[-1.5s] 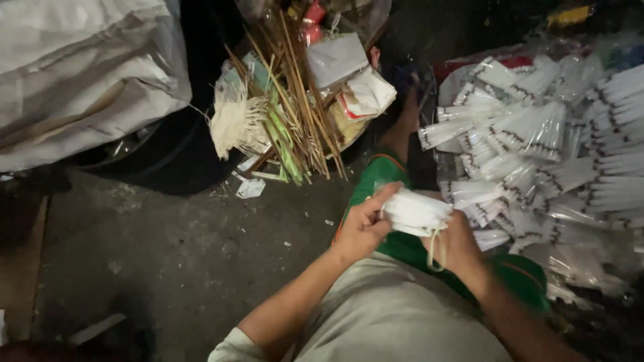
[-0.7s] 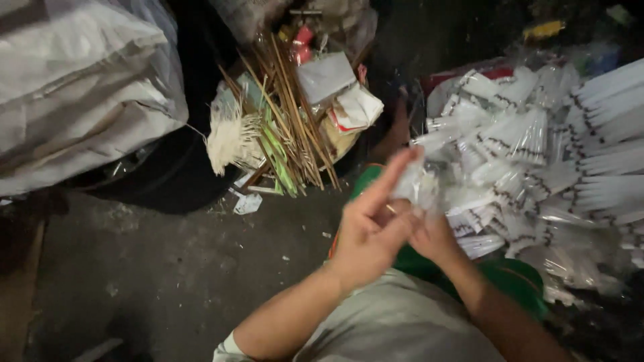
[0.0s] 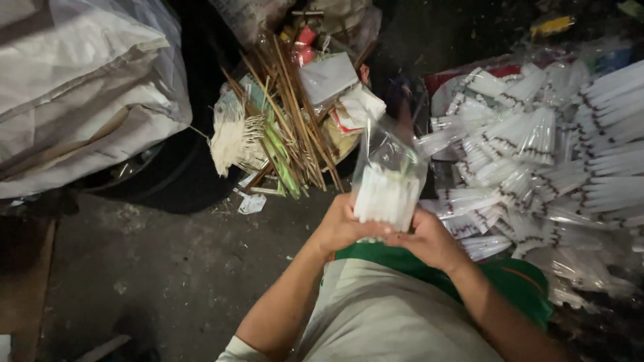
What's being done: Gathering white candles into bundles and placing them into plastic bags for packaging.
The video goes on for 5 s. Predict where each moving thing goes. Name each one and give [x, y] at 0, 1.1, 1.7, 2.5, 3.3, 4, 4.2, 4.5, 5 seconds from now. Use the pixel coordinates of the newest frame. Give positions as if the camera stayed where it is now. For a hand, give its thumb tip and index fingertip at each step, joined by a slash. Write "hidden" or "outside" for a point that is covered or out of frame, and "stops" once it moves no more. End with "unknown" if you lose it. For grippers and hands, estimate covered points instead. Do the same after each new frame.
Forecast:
bagged bundle of white candles: [386, 197] [380, 192] [376, 217] [369, 234] [370, 226] [391, 193] [398, 205] [388, 205] [393, 215]
short piece of thin string: hidden hidden hidden hidden [305, 111] [398, 254] [395, 242] [383, 242] hidden
left hand: [390, 233]/[381, 218] [372, 215]/[373, 212] [351, 257]/[352, 266] [353, 269]/[340, 280] [357, 270]/[347, 280] [382, 207]/[384, 220] [385, 232]/[390, 232] [371, 229]/[378, 230] [365, 261]/[368, 262]
right hand: [383, 239]/[383, 217] [392, 220]/[390, 218] [346, 242]/[346, 220] [319, 151]/[317, 142] [311, 108]/[307, 100] [413, 258]/[412, 265] [406, 241]/[405, 254] [397, 246]/[399, 257] [377, 217]/[382, 227]

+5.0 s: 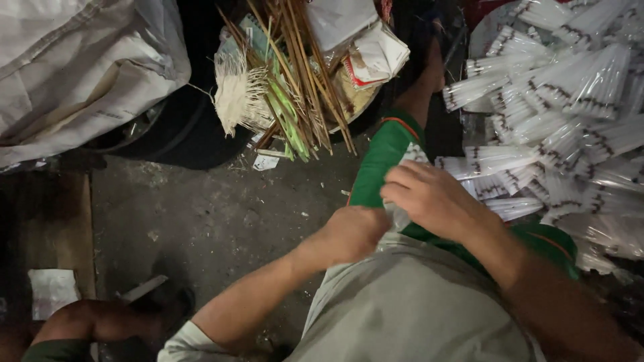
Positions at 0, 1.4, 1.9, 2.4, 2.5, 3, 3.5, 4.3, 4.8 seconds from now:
bagged bundle of white candles: [406, 186] [403, 204] [396, 199] [370, 209] [369, 225] [381, 282] [386, 239] [392, 247] [403, 255]
short piece of thin string: hidden hidden hidden [366, 222] [363, 239] [381, 269] [405, 220] [410, 202] [410, 223]
left hand: [373, 232]/[376, 233] [358, 215]/[362, 224] [357, 214]/[352, 223] [362, 217]/[358, 228] [365, 234]/[357, 251] [369, 275]/[359, 293] [385, 257]/[386, 261] [401, 237]/[387, 227] [406, 245]/[402, 243]
right hand: [386, 190]/[391, 201] [350, 195]/[354, 196] [346, 196]/[347, 198] [389, 229]/[380, 225] [379, 244]/[371, 248] [391, 254]/[390, 257] [409, 212]/[407, 217] [402, 208]/[403, 214] [416, 219]/[416, 221]

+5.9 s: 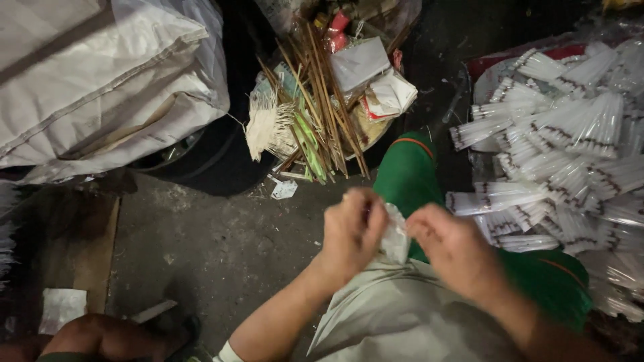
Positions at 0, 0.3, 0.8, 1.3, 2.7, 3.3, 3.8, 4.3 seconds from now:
bagged bundle of white candles: [393, 235] [392, 236] [407, 249] [406, 239] [439, 221] [545, 188] [587, 184] [587, 184]
short piece of thin string: [396, 221] [400, 231] [409, 225] [414, 227] hidden hidden hidden hidden
left hand: [383, 207]/[379, 210] [391, 210]/[386, 202] [406, 233]/[411, 229] [408, 235]/[412, 229] [431, 242]/[436, 223] [422, 210]/[419, 189] [422, 210]/[419, 189] [410, 208]/[406, 192]
right hand: [415, 228]/[410, 228] [413, 243]/[408, 243] [425, 232]/[416, 232] [423, 234]/[414, 230] [448, 201]/[450, 188] [525, 219]/[542, 206] [615, 210]/[629, 202] outside

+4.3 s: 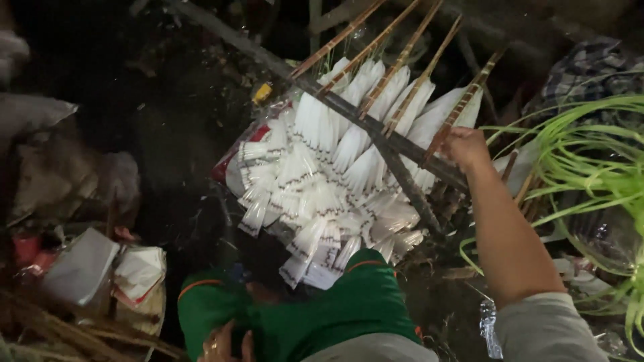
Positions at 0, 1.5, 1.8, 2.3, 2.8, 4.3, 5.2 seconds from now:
bundle of white candles: [439, 136] [433, 154] [452, 162] [353, 199] outside outside outside
left hand: [249, 333]/[234, 323] [250, 341]/[234, 328] [250, 344]/[237, 330] [315, 338]/[335, 309] outside outside outside
right hand: [444, 135]/[446, 132] [459, 133]/[456, 131] [524, 90]/[531, 106] [432, 125]/[444, 156] [263, 361]/[244, 333] outside outside

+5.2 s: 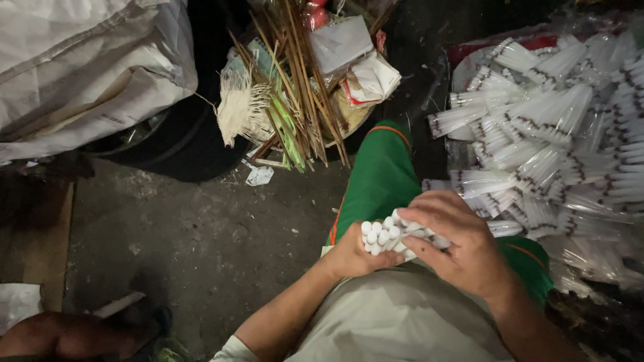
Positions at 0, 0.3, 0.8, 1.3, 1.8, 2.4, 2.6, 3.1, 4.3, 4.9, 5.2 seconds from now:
bundle of white candles: [395, 236] [393, 237] [375, 206] [435, 187] [488, 191] [481, 215] [485, 208] [433, 216] [505, 222] [521, 238] [521, 243]
clear plastic bag: hidden hidden hidden hidden [341, 42] [353, 113] [402, 189] [379, 206] [393, 204] [440, 187] [464, 198]
left hand: [403, 259]/[392, 251] [402, 262]/[397, 252] [393, 225]/[386, 204] [380, 131]/[371, 130] [329, 70]/[323, 56] [350, 81]/[342, 98] [404, 160]/[381, 180] [361, 199]/[346, 205] [384, 212]/[373, 190] [463, 198]/[470, 207] [432, 194]/[458, 194]
right hand: [408, 236]/[403, 214] [400, 242]/[393, 214] [396, 199]/[394, 145] [447, 182]/[422, 160] [504, 199]/[466, 177] [501, 220]/[460, 186] [506, 216]/[461, 178] [441, 205]/[409, 195] [526, 221]/[490, 186] [546, 238]/[505, 189] [540, 234]/[493, 201]

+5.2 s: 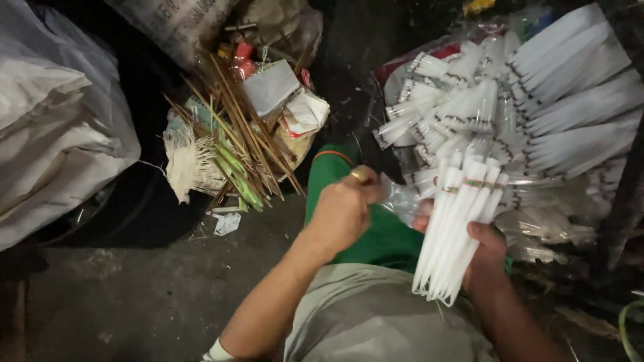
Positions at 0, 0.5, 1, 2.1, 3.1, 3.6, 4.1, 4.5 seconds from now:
bundle of white candles: [458, 227] [405, 259] [419, 254] [339, 204] [349, 178] [326, 213] [328, 214] [333, 213]
clear plastic bag: [399, 199] [418, 178] [388, 163] [338, 201] [346, 150] [328, 194] [331, 206] [332, 206]
left hand: [369, 203]/[389, 197] [399, 199]/[411, 164] [385, 207]/[402, 182] [329, 219]/[318, 178] [352, 219]/[343, 201] [336, 232]/[327, 206] [338, 227]/[328, 195] [338, 225]/[332, 208]
right hand: [468, 215]/[427, 196] [441, 259]/[374, 270] [403, 242]/[396, 221] [358, 201]/[344, 172] [356, 206]/[356, 182] [337, 228]/[336, 212] [351, 221]/[338, 173] [340, 229]/[338, 206]

